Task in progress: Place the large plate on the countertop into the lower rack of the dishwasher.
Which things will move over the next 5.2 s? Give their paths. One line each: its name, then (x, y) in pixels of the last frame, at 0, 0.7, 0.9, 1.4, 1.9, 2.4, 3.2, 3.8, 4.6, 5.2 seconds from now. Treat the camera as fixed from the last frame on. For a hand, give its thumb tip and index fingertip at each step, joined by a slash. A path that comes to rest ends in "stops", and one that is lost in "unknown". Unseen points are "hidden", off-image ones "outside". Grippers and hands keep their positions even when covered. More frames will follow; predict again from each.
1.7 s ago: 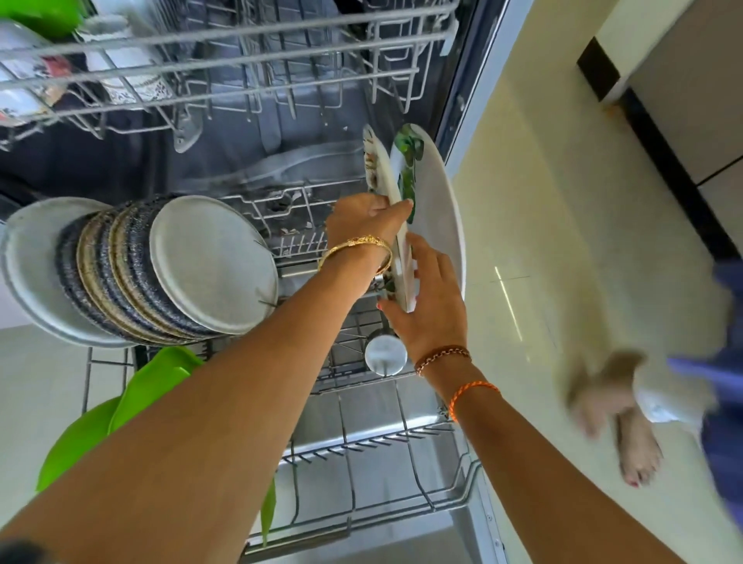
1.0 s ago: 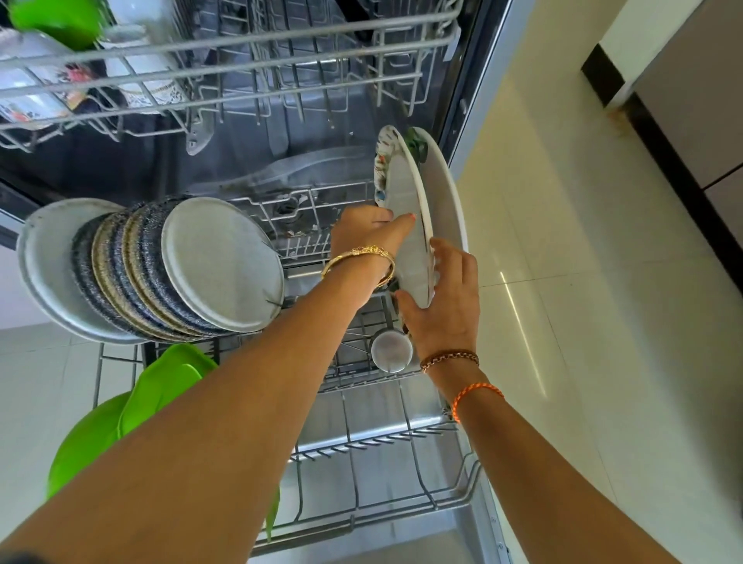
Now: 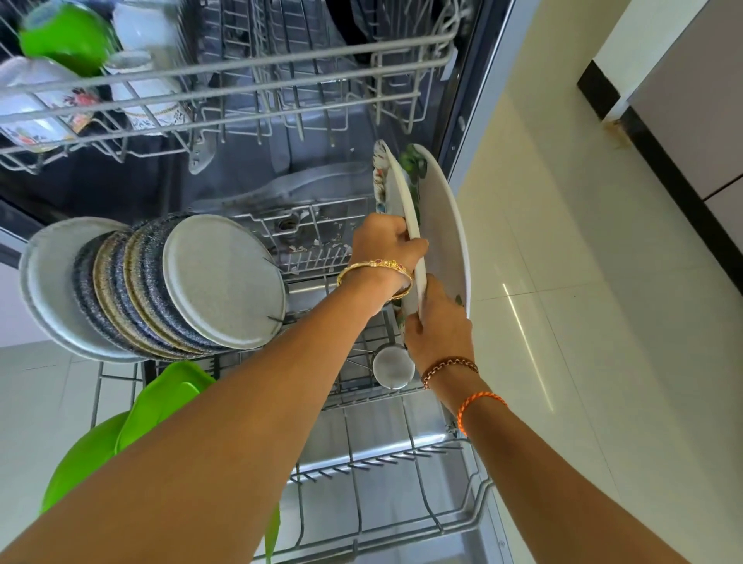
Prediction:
large white plate with floral rim: (398, 219) (412, 202) (407, 210) (399, 201) (402, 213) (404, 230) (325, 149) stops
lower wire dishwasher rack: (337, 384) (337, 384) (337, 384) (337, 384) (337, 384) (337, 384) (292, 397) (287, 346) (289, 237) (279, 189)
left hand: (420, 246)/(422, 250) (432, 236)/(432, 236) (425, 239)/(426, 236) (416, 217)/(413, 213) (437, 217)/(430, 217) (406, 262)/(390, 258) outside/(304, 556) (288, 502)/(281, 504) (284, 328)/(274, 316) (276, 245)/(266, 236)
right hand: (409, 308)/(419, 272) (412, 310)/(428, 263) (406, 309)/(424, 264) (398, 282)/(413, 246) (419, 288)/(429, 267) (417, 318)/(438, 272) outside/(337, 539) (339, 531)/(320, 511) (317, 315)/(313, 308) (308, 227)/(308, 221)

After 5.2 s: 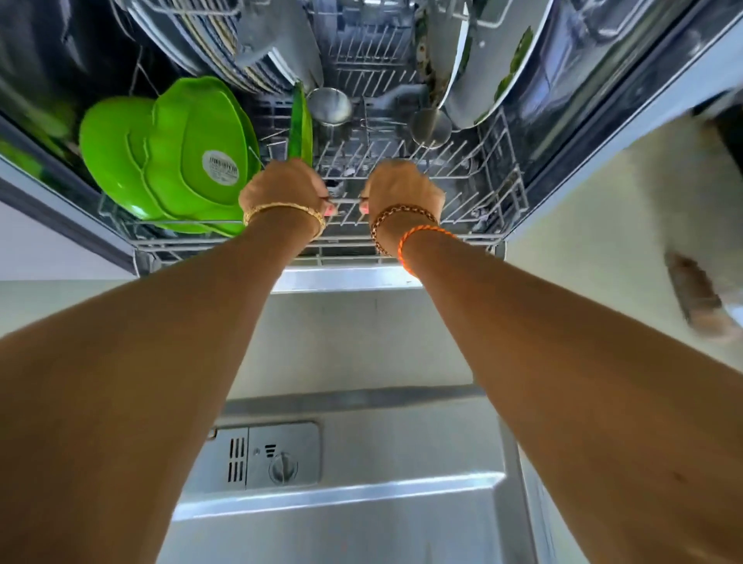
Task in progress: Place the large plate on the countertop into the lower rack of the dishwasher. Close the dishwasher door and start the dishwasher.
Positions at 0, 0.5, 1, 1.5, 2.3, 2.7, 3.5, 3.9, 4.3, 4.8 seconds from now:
lower wire dishwasher rack: (337, 128) (339, 116) (337, 120) (336, 172) stops
silver dishwasher door: (348, 448) (348, 448) (348, 448) (348, 448) (340, 472) (342, 486) (338, 544) outside outside hidden
left hand: (335, 202)/(320, 187) (333, 169)/(316, 156) (327, 183)/(312, 133) (316, 563)/(301, 473) outside outside outside unknown
right hand: (390, 181)/(385, 175) (381, 154)/(382, 145) (372, 207)/(372, 154) (383, 527)/(386, 457) outside outside outside unknown

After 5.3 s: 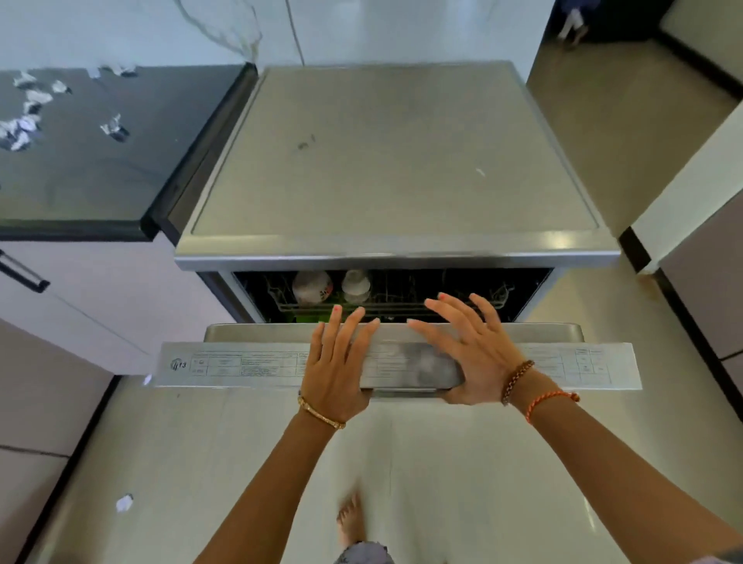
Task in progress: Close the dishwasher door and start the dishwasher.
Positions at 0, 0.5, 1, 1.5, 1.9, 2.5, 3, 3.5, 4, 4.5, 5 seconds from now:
silver dishwasher door: (397, 358) (385, 335) (388, 334) (390, 321) (393, 317) (390, 328) (376, 331) stops
left hand: (378, 368)/(369, 316) (383, 321)/(369, 242) (370, 323)/(358, 236) (374, 289)/(361, 230) (381, 268)/(362, 235) (372, 299)/(366, 240) (312, 238)/(326, 224) (232, 65)/(219, 31) outside outside outside
right hand: (441, 403)/(413, 319) (412, 341)/(418, 247) (413, 322)/(423, 236) (418, 281)/(433, 222) (414, 272)/(433, 229) (419, 290)/(432, 240) (404, 251)/(404, 220) (292, 25)/outside outside outside outside

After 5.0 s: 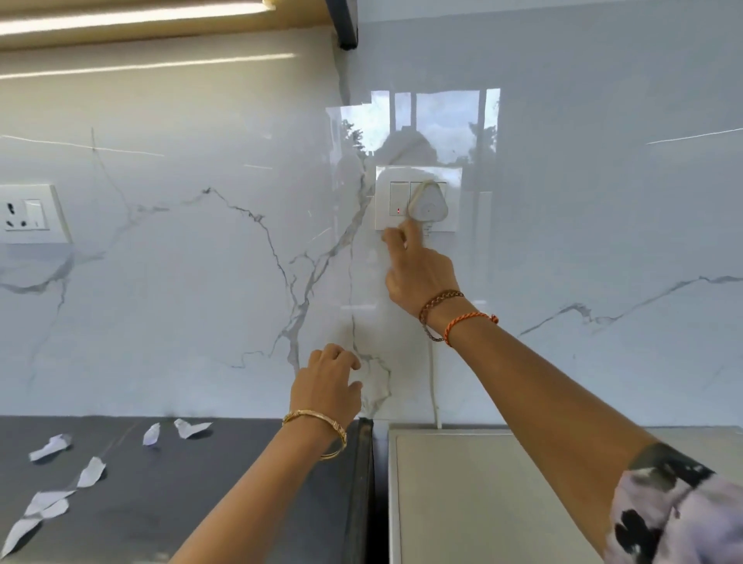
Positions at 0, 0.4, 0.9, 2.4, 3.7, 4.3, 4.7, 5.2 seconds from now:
left hand: (362, 363)/(359, 349) (420, 518)/outside outside unknown
right hand: (399, 266)/(390, 235) (499, 409)/(501, 414) outside unknown

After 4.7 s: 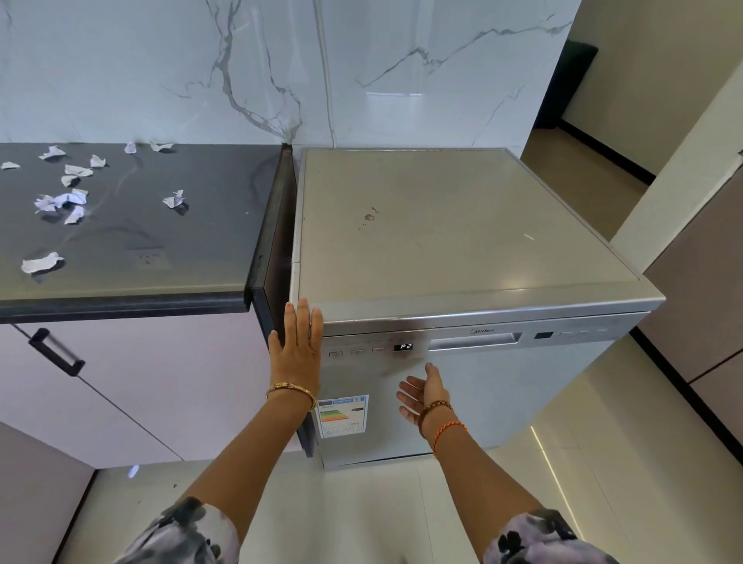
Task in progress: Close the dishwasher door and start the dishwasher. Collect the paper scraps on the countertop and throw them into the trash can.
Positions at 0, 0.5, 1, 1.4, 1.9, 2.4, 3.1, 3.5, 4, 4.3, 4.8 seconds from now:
bunch of white paper scraps: (60, 202) (60, 202) (60, 202) (60, 202) (60, 202) (60, 202) (60, 202) (41, 199) outside outside outside
left hand: (306, 390)/(306, 316) (299, 390)/(303, 317) (306, 347)/(315, 321) (151, 312)/(164, 294) outside outside outside outside (12, 207)/(46, 209) outside/(1, 185) outside/(3, 193)
right hand: (422, 368)/(401, 381) (419, 353)/(401, 364) (405, 285)/(403, 320) (259, 258)/(246, 283) (78, 268)/(97, 248) (30, 245)/(46, 250) (9, 203)/(71, 186) (43, 218)/(53, 208) outside outside (3, 151)/outside

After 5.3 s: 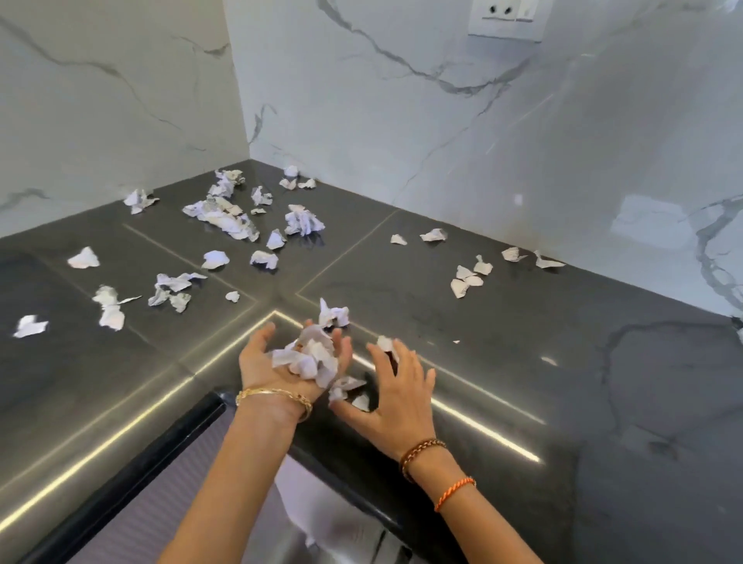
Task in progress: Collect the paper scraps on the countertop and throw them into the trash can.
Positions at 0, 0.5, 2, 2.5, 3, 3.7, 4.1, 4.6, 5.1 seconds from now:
bunch of white paper scraps: (306, 356) (230, 311) (343, 303) (348, 313) (315, 292) (351, 298) (389, 300) (404, 297) (395, 277)
left hand: (286, 311)/(324, 316) (229, 287)/(240, 287) (362, 278)/(381, 280) (350, 284)/(369, 294) (316, 269)/(340, 275) (356, 275)/(373, 277) (410, 267)/(418, 272) (410, 270)/(422, 273) (404, 252)/(416, 262)
right hand: (330, 401)/(363, 342) (269, 351)/(309, 303) (353, 270)/(345, 276) (400, 268)/(396, 258) (322, 345)/(368, 314) (423, 321)/(429, 346) (393, 250)/(400, 278) (438, 246)/(422, 251) (425, 316)/(457, 297)

